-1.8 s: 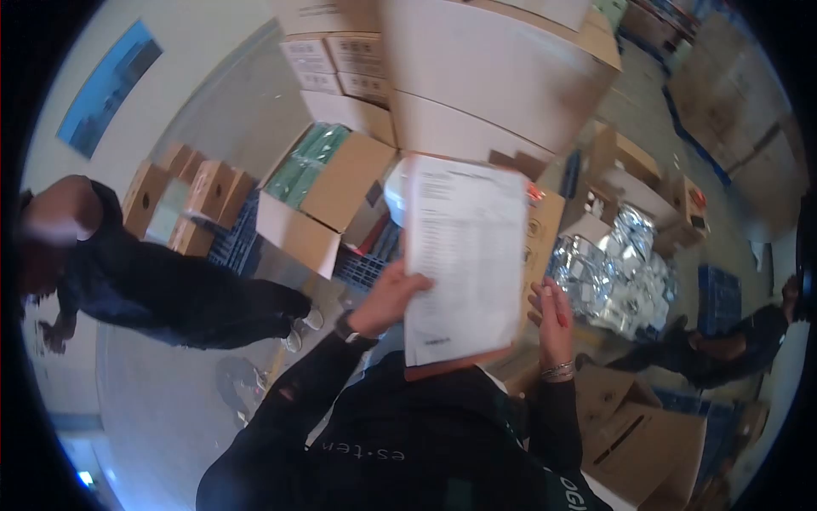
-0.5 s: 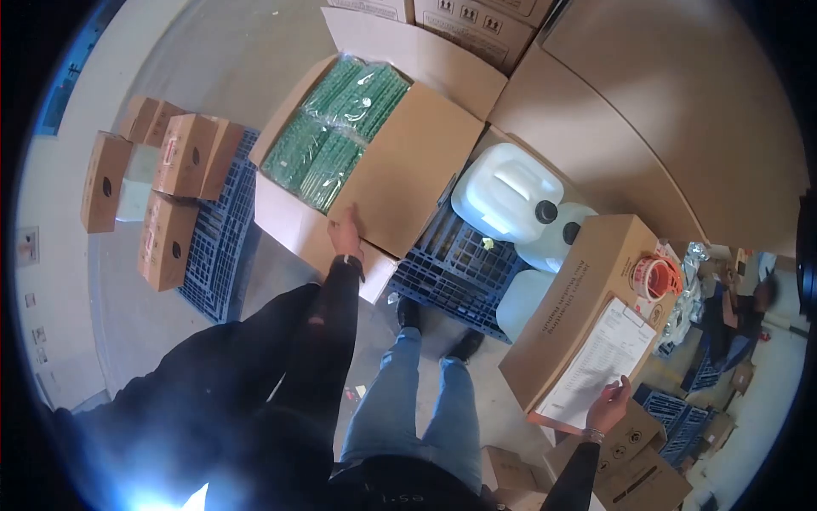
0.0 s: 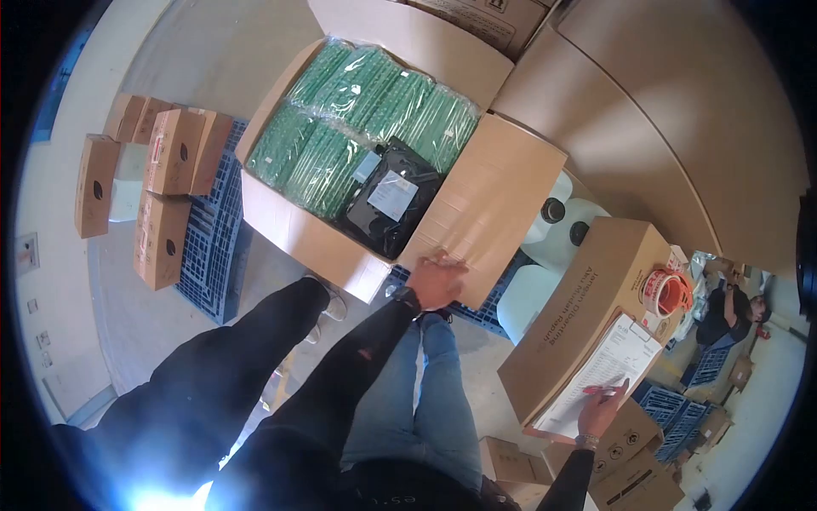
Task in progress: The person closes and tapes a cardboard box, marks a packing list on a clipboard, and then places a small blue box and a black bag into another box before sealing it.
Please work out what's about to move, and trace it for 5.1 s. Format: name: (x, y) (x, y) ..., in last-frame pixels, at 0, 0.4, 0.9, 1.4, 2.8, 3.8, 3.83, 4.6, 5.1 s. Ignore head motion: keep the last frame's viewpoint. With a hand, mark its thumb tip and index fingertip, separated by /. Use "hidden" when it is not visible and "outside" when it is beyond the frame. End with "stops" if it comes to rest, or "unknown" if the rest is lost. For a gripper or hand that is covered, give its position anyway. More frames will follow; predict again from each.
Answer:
red pen: (604, 388) (600, 390) (600, 390) (600, 390) (600, 390) (600, 390) (600, 390) (605, 390) (598, 421)
small blue box: (366, 166) (366, 166) (369, 164) (363, 165) (278, 197) (348, 184) (347, 185) hidden hidden
black plastic bag with white label: (392, 195) (392, 195) (398, 198) (397, 208) (355, 238) (392, 194) stops
left hand: (460, 289)/(463, 264) (383, 198)/(360, 188) (379, 173)/(358, 168) (370, 169)/(356, 169) (274, 202)/(282, 202) (355, 196)/(329, 182) (354, 200)/(331, 183) (546, 424)/(519, 408) (551, 408)/(541, 389)
right hand: (603, 396)/(626, 380) (617, 398)/(641, 393) (411, 179)/(428, 158) (390, 183)/(418, 172) (373, 269)/(373, 239) (395, 264)/(410, 231) (400, 276)/(416, 243) (614, 413)/(617, 410) (606, 421)/(606, 425)

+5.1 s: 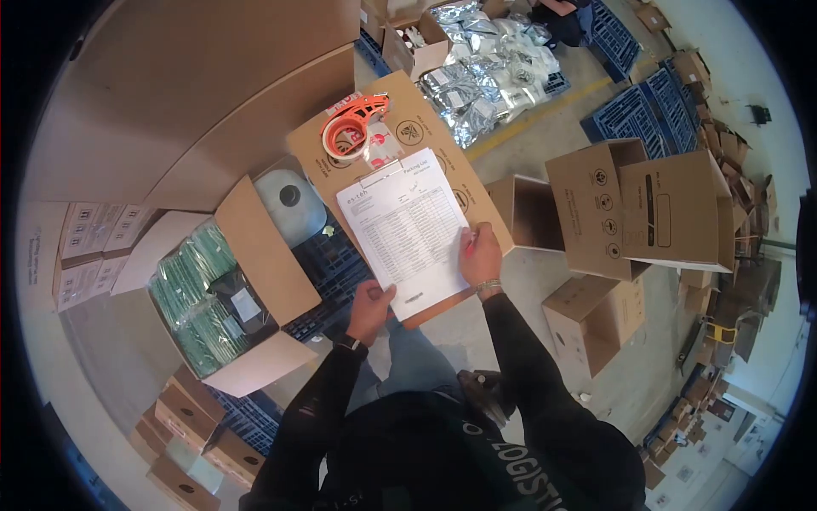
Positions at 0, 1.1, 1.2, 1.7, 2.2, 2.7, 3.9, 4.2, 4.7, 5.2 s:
clipboard with packing list: (411, 238) (181, 419) (179, 418) (174, 409) (174, 413) (165, 427) (181, 444) (184, 428) (171, 442) (172, 438)
red pen: (470, 238) outside outside outside (308, 501) (313, 489) (304, 498) (310, 504) outside (328, 510)
left hand: (394, 289)/(383, 285) (195, 487)/(172, 437) (196, 489)/(172, 435) (198, 489)/(178, 439) (199, 492)/(180, 445) (199, 496)/(174, 447) unknown
right hand: (467, 232)/(475, 232) outside/(194, 499) outside/(196, 502) outside/(241, 505) (220, 479)/(252, 486) (234, 479)/(221, 438) (245, 501)/(226, 465) (246, 505)/(227, 468) (242, 510)/(222, 470) (250, 504)/(236, 458)

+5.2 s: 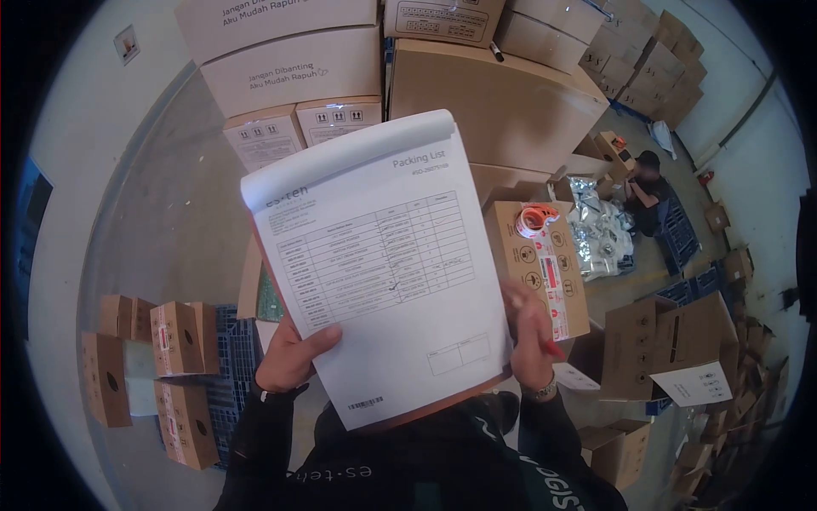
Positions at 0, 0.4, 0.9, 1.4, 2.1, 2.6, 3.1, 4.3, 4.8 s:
clipboard with packing list: (382, 272) (383, 278) (376, 285) (375, 284) (376, 282) (416, 296) (519, 307) (547, 299) (549, 299)
red pen: (550, 347) (517, 329) (510, 338) (537, 350) (530, 481) (533, 457) (565, 303) (549, 298) (553, 297)
left hand: (337, 330)/(332, 287) (339, 335)/(336, 295) (331, 347)/(330, 303) (329, 348)/(327, 303) (334, 341)/(334, 305) (372, 315)/(381, 296) (514, 298)/(518, 297) (404, 359)/(393, 365) (416, 365)/(408, 364)
right hand: (520, 307)/(507, 286) (505, 301)/(497, 311) (476, 297)/(491, 319) (511, 306)/(515, 330) (474, 489)/(510, 474) (503, 451)/(520, 441) (564, 308)/(564, 309) (555, 300)/(559, 278) (450, 307)/(451, 305)

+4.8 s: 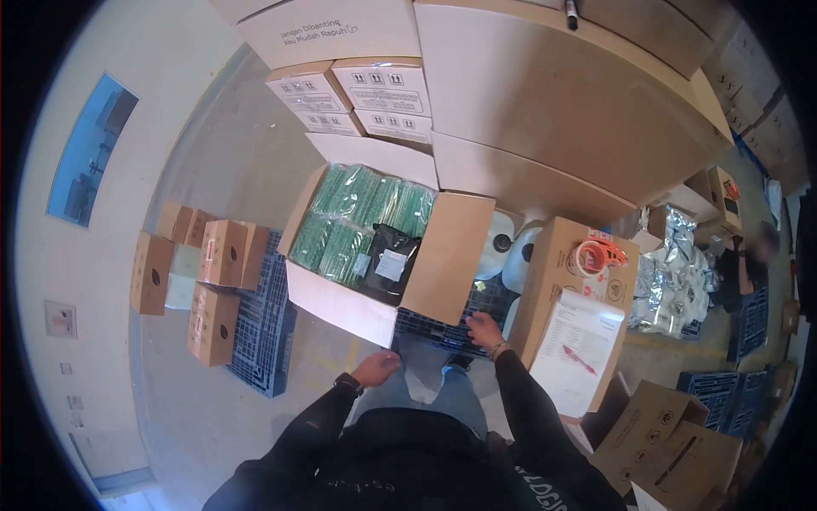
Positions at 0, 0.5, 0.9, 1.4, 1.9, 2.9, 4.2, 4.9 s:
large cardboard box of green packs: (368, 239) (347, 219) (361, 233) (364, 231) (353, 255) (353, 245) (357, 269) (364, 278)
left hand: (398, 365)/(396, 359) (294, 285)/(295, 287) (278, 252)/(275, 254) (306, 254)/(298, 250) (301, 282)/(292, 282) (314, 211)/(303, 182) (317, 249)/(307, 235) (316, 242)/(306, 229)
right hand: (463, 320)/(470, 315) (445, 277)/(463, 271) (368, 273)/(375, 260) (389, 287)/(407, 294) (382, 309)/(403, 312) (344, 297)/(350, 274) (346, 230)/(359, 206) (492, 223)/(503, 204)

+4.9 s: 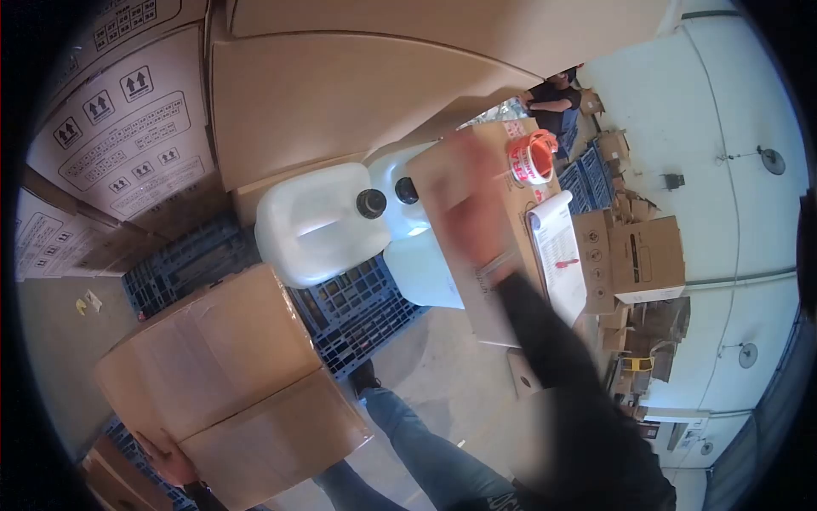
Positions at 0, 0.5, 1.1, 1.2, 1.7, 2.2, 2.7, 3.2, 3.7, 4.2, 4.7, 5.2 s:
large cardboard box of green packs: (230, 390) (229, 399) (203, 412) (199, 414) (202, 420) (224, 406) (237, 404) (232, 407) (217, 440) (210, 423) (216, 433) (244, 445)
orange tape dispenser with fragile tape: (534, 156) (537, 154) (157, 275) (147, 272) (175, 328) outside (314, 504) (332, 474) (327, 392) (232, 266) (217, 351) outside
left hand: (159, 434)/(133, 430) (165, 435)/(137, 435) (165, 436)/(136, 435) (164, 436)/(136, 435) (161, 435)/(135, 435) (164, 435)/(140, 436) (169, 443)/(144, 443) (122, 379)/(105, 353) (174, 430)/(145, 403) (221, 341)/(196, 311) (202, 360)/(177, 318) (255, 479)/(251, 453)
right hand: (437, 190)/(448, 144) (537, 126)/(535, 128) (130, 276)/(135, 278) (121, 276)/(128, 275) (145, 314)/(149, 312) outside/(305, 503) (307, 500)/(302, 494) (309, 478)/(308, 469) (300, 383)/(306, 374) (197, 263)/(212, 261) (203, 330)/(207, 329) outside

